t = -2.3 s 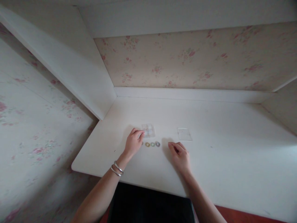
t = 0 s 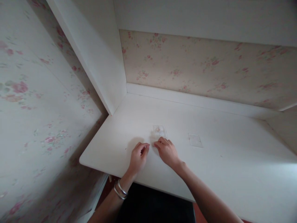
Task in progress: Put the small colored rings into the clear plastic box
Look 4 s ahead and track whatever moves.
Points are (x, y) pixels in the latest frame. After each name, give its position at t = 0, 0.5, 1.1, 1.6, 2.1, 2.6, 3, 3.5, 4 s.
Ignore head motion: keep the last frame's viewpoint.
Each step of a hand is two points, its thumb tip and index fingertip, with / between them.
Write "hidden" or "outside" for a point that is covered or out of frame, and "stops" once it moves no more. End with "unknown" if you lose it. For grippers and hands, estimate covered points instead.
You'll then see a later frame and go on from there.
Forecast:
small pink ring: (153, 145) (160, 129) hidden hidden hidden hidden hidden hidden hidden
small pink ring: hidden hidden (154, 146) (153, 146) (156, 132) (159, 129) hidden hidden hidden
small pink ring: hidden (153, 144) (153, 141) (153, 141) (153, 141) (153, 141) (153, 141) (153, 141) (155, 138)
left hand: (148, 146)/(150, 146) (153, 150)/(156, 146) (153, 149)/(155, 143) (153, 147)/(153, 148) (157, 133)/(156, 136) (157, 129)/(157, 131) (149, 145)/(149, 144) (150, 147)/(151, 148) (150, 149)/(152, 150)
right hand: (156, 145)/(154, 146) (161, 131)/(159, 131) (170, 133)/(168, 134) (179, 143)/(176, 142) (181, 142)/(178, 142) (182, 142)/(178, 141) (167, 147)/(163, 147) (157, 142)/(156, 145) (157, 139)/(156, 141)

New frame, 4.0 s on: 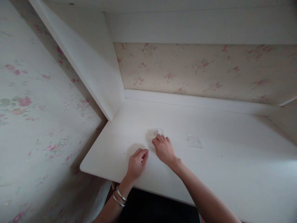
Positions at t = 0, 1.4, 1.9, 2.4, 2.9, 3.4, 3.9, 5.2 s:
small pink ring: (153, 141) (157, 132) hidden hidden hidden hidden hidden hidden
small yellow ring: (158, 149) (158, 149) (159, 148) (158, 149) (159, 143) (164, 132) hidden hidden
small yellow ring: hidden hidden hidden hidden hidden hidden (160, 149) (166, 133)
left hand: (148, 152)/(150, 154) (157, 154)/(158, 153) (160, 151)/(162, 150) (159, 151)/(160, 152) (161, 143)/(161, 143) (165, 132)/(166, 133) (156, 148)/(157, 148) (156, 154)/(158, 153)
right hand: (155, 142)/(154, 144) (170, 142)/(164, 140) (173, 144)/(167, 140) (180, 152)/(175, 150) (182, 150)/(176, 148) (182, 150)/(177, 148) (169, 155)/(165, 154) (167, 133)/(165, 135)

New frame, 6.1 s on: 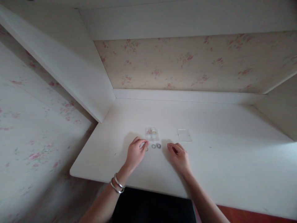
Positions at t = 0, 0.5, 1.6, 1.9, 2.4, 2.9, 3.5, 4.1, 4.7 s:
small yellow ring: (148, 142) (155, 129) hidden hidden hidden hidden hidden hidden hidden
small yellow ring: hidden hidden (145, 148) (155, 132) (153, 131) hidden hidden hidden hidden
small yellow ring: (147, 149) (147, 149) (147, 149) (146, 149) (145, 152) (153, 131) (155, 131) hidden hidden
small green ring: (154, 146) (154, 146) (154, 146) (154, 146) (154, 146) (154, 146) (154, 146) (154, 146) (149, 138)
left hand: (148, 142)/(148, 143) (155, 129)/(156, 131) (139, 150)/(142, 150) (144, 154)/(146, 150) (143, 154)/(145, 155) (152, 131)/(152, 132) (151, 131)/(151, 132) (154, 149)/(155, 150) (149, 139)/(150, 139)
right hand: (169, 146)/(166, 146) (170, 146)/(167, 146) (148, 148)/(146, 149) (157, 132)/(155, 132) (163, 131)/(162, 132) (167, 144)/(163, 145) (168, 143)/(164, 144) (167, 144)/(164, 145) (160, 151)/(157, 151)

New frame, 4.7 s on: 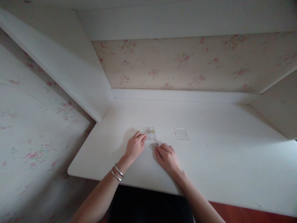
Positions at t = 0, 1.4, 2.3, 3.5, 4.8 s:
small green ring: (152, 146) (148, 148) (148, 138) hidden hidden
small blue-gray ring: (156, 145) (156, 145) (156, 145) (156, 136) hidden
left hand: (146, 137)/(148, 138) (146, 151)/(148, 152) (146, 139)/(147, 140) (153, 149)/(155, 150) (156, 140)/(157, 140)
right hand: (157, 150)/(155, 149) (156, 136)/(154, 138) (158, 147)/(156, 146) (156, 136)/(154, 136) (163, 148)/(159, 146)

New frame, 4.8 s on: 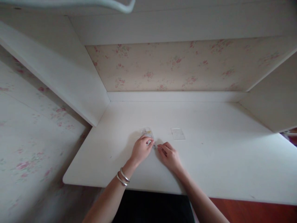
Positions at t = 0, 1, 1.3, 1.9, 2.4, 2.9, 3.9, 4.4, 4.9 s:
clear plastic compartment box: (147, 133) (147, 136) (148, 139) stops
left hand: (153, 141)/(154, 141) (146, 143)/(147, 143) (146, 147)/(148, 146) (152, 156)/(154, 153) (153, 154)/(154, 154) (152, 151)/(154, 151) (148, 147)/(149, 146) (153, 157)/(154, 156) (151, 153)/(152, 153)
right hand: (160, 149)/(157, 147) (158, 149)/(155, 149) (157, 150)/(154, 151) (154, 146)/(151, 146) (160, 151)/(157, 151) (158, 152)/(155, 151) (157, 153)/(154, 153) (153, 146)/(151, 146) (169, 146)/(166, 145)

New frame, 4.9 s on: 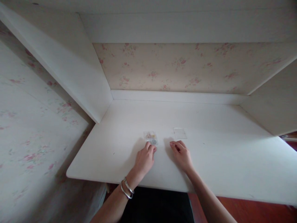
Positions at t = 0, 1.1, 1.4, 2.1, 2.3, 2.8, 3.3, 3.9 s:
clear plastic lid: (180, 133) (179, 132) (170, 132) (156, 135) stops
left hand: (154, 150)/(155, 150) (145, 144)/(146, 138) (149, 142)/(150, 137) (153, 144)/(151, 133) stops
right hand: (172, 144)/(169, 144) (176, 135)/(180, 128) (171, 134)/(172, 127) (162, 135)/(161, 132) (160, 136)/(158, 133) (159, 135)/(158, 134) (159, 131)/(157, 130) (159, 130)/(157, 132)

